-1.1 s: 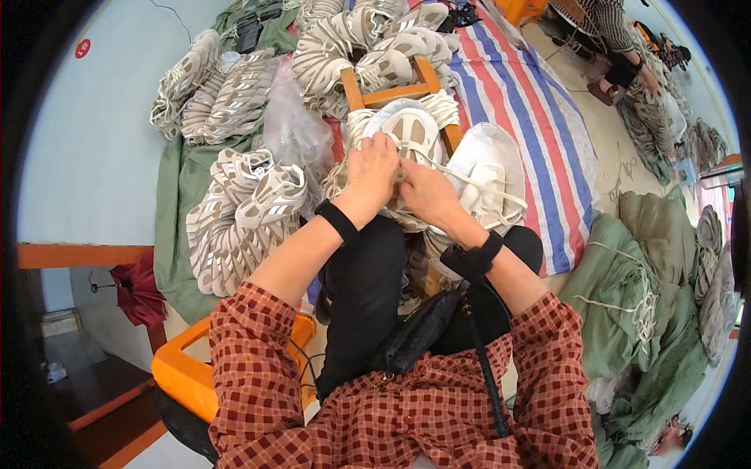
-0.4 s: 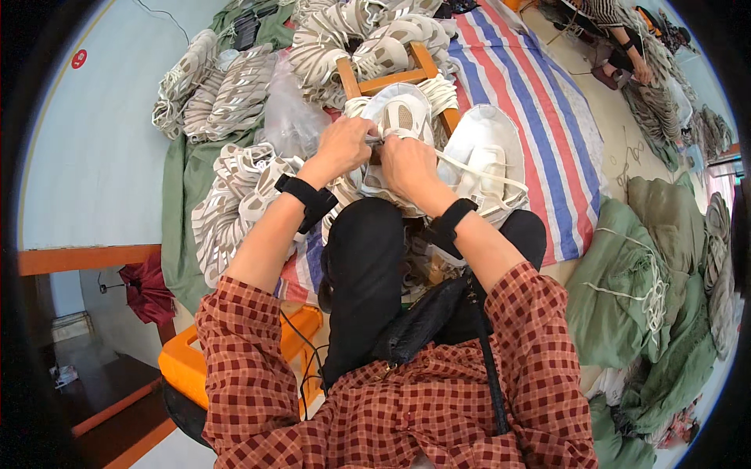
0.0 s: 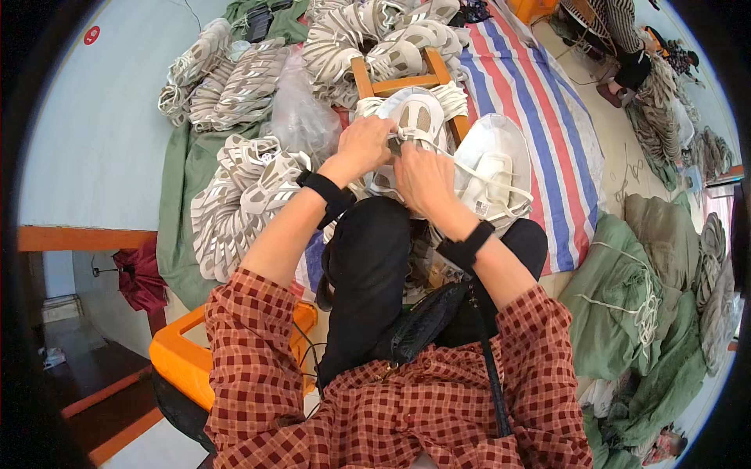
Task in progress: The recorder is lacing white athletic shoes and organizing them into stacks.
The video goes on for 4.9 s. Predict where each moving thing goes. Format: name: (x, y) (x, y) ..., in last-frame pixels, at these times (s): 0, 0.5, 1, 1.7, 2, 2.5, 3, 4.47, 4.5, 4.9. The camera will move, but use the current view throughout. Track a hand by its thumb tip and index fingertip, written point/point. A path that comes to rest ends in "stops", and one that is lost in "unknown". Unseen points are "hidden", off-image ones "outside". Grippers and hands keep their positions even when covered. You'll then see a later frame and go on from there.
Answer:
white and beige shoe upper: (411, 135) (413, 143) (414, 140) (418, 152) (418, 152) (418, 152) (418, 152) (421, 140) stops
white shoelace: (414, 136) (414, 136) (419, 139) (426, 137) (430, 140) (534, 170) (500, 172) (430, 135) stops
left hand: (380, 140)/(393, 127) (379, 154)/(402, 139) (409, 153)/(418, 158) (388, 204)/(404, 204) (400, 197)/(410, 199) (366, 206)/(371, 209) (389, 181)/(398, 185) (424, 146)/(427, 144) stops
right hand: (404, 162)/(407, 159) (407, 201)/(417, 211) (440, 163)/(452, 131) (492, 200)/(501, 201) (580, 150)/(566, 154) (690, 225)/(690, 226) (706, 209)/(700, 197) (447, 132)/(451, 138) (448, 129)/(452, 136) (442, 136)/(448, 139)

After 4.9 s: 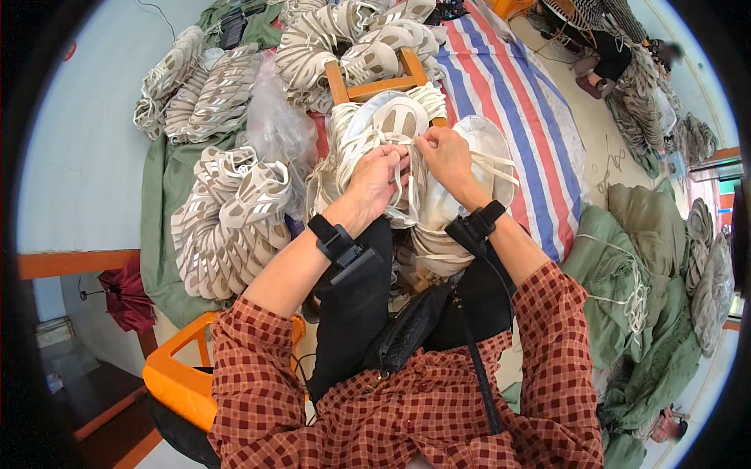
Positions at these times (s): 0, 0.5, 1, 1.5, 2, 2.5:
white and beige shoe upper: (397, 148) (394, 149) (395, 147) (394, 151) (396, 148) (395, 164)
left hand: (400, 151)/(405, 149) (395, 159)/(401, 158) (400, 161)/(408, 157) (385, 156)/(390, 163) (396, 157)/(394, 168) (378, 121)/(377, 108)
right hand: (419, 140)/(425, 142) (410, 177)/(419, 147) (422, 157)/(416, 144) (414, 163)/(409, 146) (411, 173)/(404, 166) (398, 159)/(401, 159)

